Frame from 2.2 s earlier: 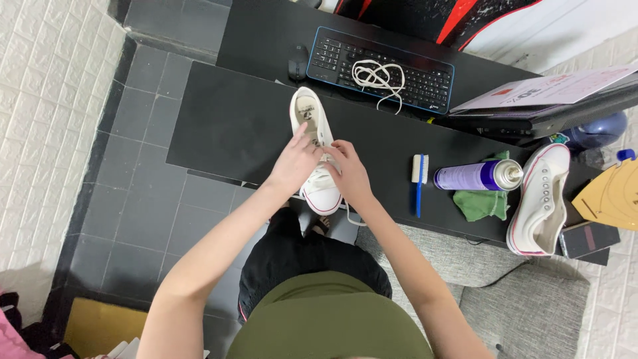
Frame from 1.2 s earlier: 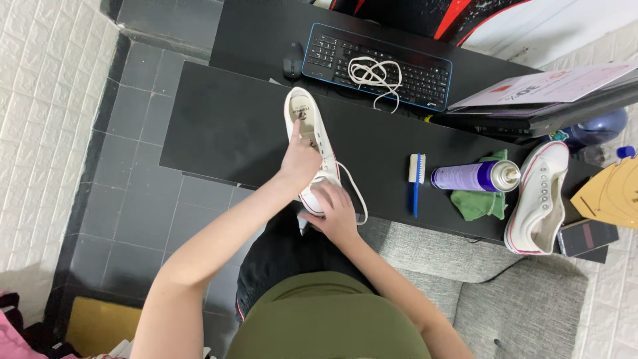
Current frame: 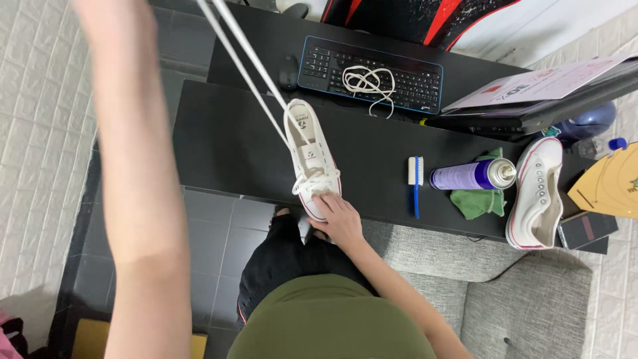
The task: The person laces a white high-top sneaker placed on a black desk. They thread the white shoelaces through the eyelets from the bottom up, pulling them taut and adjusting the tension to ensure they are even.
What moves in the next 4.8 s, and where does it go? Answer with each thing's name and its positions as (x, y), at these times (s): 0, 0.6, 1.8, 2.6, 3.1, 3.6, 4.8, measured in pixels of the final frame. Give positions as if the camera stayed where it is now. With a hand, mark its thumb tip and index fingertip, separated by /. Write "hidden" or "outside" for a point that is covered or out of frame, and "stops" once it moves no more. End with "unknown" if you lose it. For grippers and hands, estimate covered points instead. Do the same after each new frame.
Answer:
white shoelace: hidden (290, 125) (319, 162) (323, 142) (273, 142) (281, 156) (320, 180)
right hand: (306, 219)/(313, 196) (311, 219)/(315, 196) (315, 104)/(329, 134) (325, 51)/(334, 89) (301, 167)/(320, 135) (307, 202)/(337, 160) (451, 170)/(449, 177)

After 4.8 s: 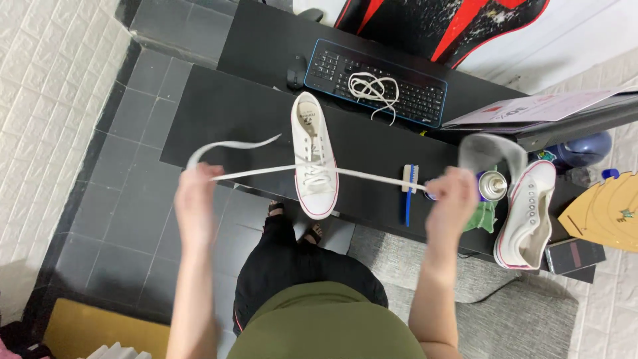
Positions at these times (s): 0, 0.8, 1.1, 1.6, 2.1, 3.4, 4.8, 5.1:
left hand: (198, 172)/(215, 177) (249, 199)/(263, 202) (298, 181)/(298, 176) (301, 157)/(301, 158) (308, 158)/(306, 157) (313, 160)/(307, 158) (323, 157)/(316, 151) (324, 155)/(317, 155)
right hand: (446, 174)/(444, 180) (385, 188)/(372, 192) (350, 183)/(339, 182) (336, 158)/(334, 156) (335, 150)/(332, 149) (324, 155)/(324, 143) stops

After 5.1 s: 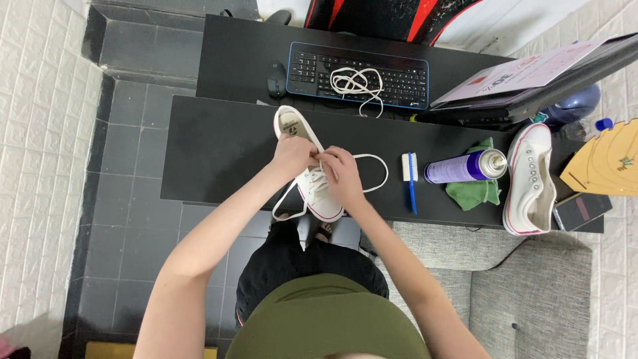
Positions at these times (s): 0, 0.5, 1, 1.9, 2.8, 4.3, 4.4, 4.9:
white shoelace: (317, 179) (316, 175) (306, 157) (294, 160) (303, 140) (292, 131) stops
left hand: (320, 161)/(313, 162) (317, 151)/(314, 153) (287, 87)/(293, 87) (264, 109)/(248, 87) (289, 83)/(285, 87) (302, 163)/(294, 149) (304, 162)/(299, 152) (310, 154)/(306, 156)
right hand: (324, 164)/(319, 157) (307, 207)/(331, 190) (308, 207)/(329, 189) (308, 206)/(329, 188) (308, 205)/(335, 171) (308, 157)/(315, 150) (308, 165)/(317, 155) (312, 155)/(319, 157)

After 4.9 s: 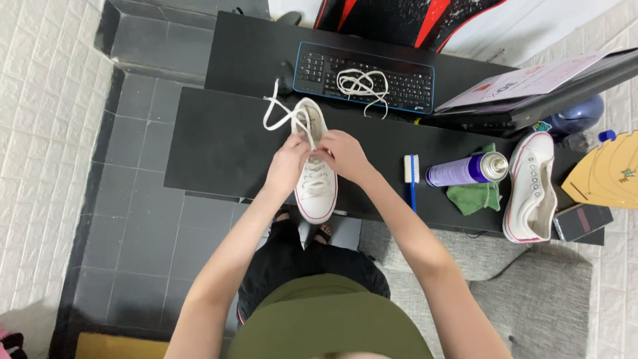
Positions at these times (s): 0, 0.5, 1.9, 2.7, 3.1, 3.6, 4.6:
white shoelace: (300, 130) (311, 141) (313, 195) (311, 175) stops
left hand: (313, 151)/(309, 153) (313, 146)/(317, 146) (104, 236)/(79, 207) (292, 162)/(293, 162) (296, 159)/(297, 159) (305, 156)/(308, 140) (310, 153)/(305, 156)
right hand: (315, 152)/(322, 154) (316, 138)/(315, 142) (512, 176)/(485, 173) (329, 161)/(329, 159) (328, 157)/(327, 157) (319, 158)/(319, 144) (317, 153)/(316, 154)

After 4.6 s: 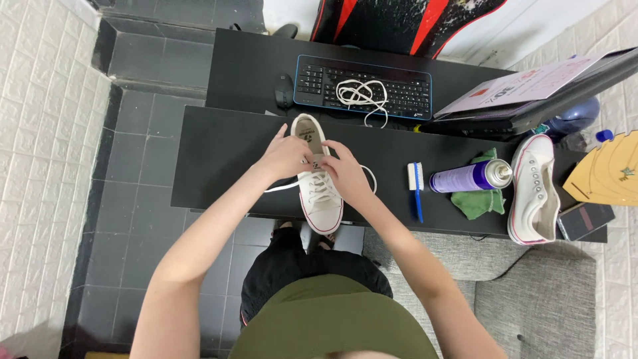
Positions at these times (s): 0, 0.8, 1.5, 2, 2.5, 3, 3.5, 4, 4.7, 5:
white shoelace: (319, 183) (318, 183) (321, 179) (321, 175) (239, 107) (301, 165) (309, 170) (308, 158) (304, 167) (296, 172)
left hand: (316, 164)/(311, 167) (324, 161)/(322, 159) (326, 160)/(326, 156) (314, 126)/(314, 125) outside (314, 162)/(298, 154) (307, 154)/(305, 156) (300, 125)/(288, 132) (294, 137)/(297, 115) (254, 160)/(273, 116)
right hand: (324, 164)/(323, 165) (324, 161)/(325, 157) (306, 221)/(321, 200) (319, 216)/(327, 199) (326, 218)/(332, 193) (322, 218)/(333, 191) (317, 215)/(338, 177) (318, 215)/(338, 178) (309, 188)/(328, 152) (300, 177)/(295, 169)

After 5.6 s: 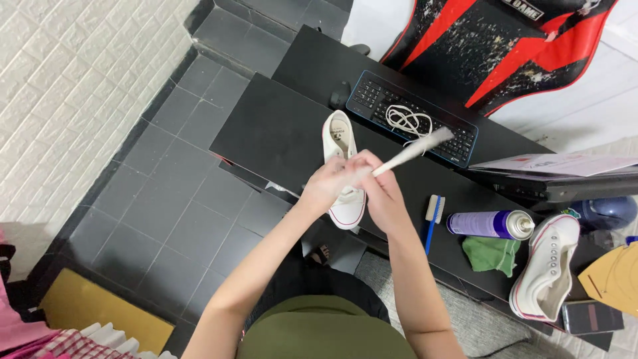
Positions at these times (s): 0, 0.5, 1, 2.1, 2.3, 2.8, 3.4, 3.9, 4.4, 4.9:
white shoelace: (377, 170) (358, 179) (325, 202) (340, 174) (338, 176) (349, 160) (348, 167) (344, 175) stops
left hand: (352, 177)/(353, 174) (359, 191)/(355, 201) (314, 211)/(313, 211) (338, 154)/(349, 161) (341, 141)/(353, 159) (260, 124)/(268, 148) (281, 151)/(290, 160) (332, 156)/(330, 158) stops
right hand: (358, 161)/(344, 172) (378, 168)/(354, 163) (336, 216)/(333, 218) (369, 183)/(374, 160) (337, 178)/(342, 161) (478, 160)/(466, 165) (426, 156)/(413, 152) (362, 154)/(359, 155) (358, 152)/(356, 154) (353, 155)/(353, 155)

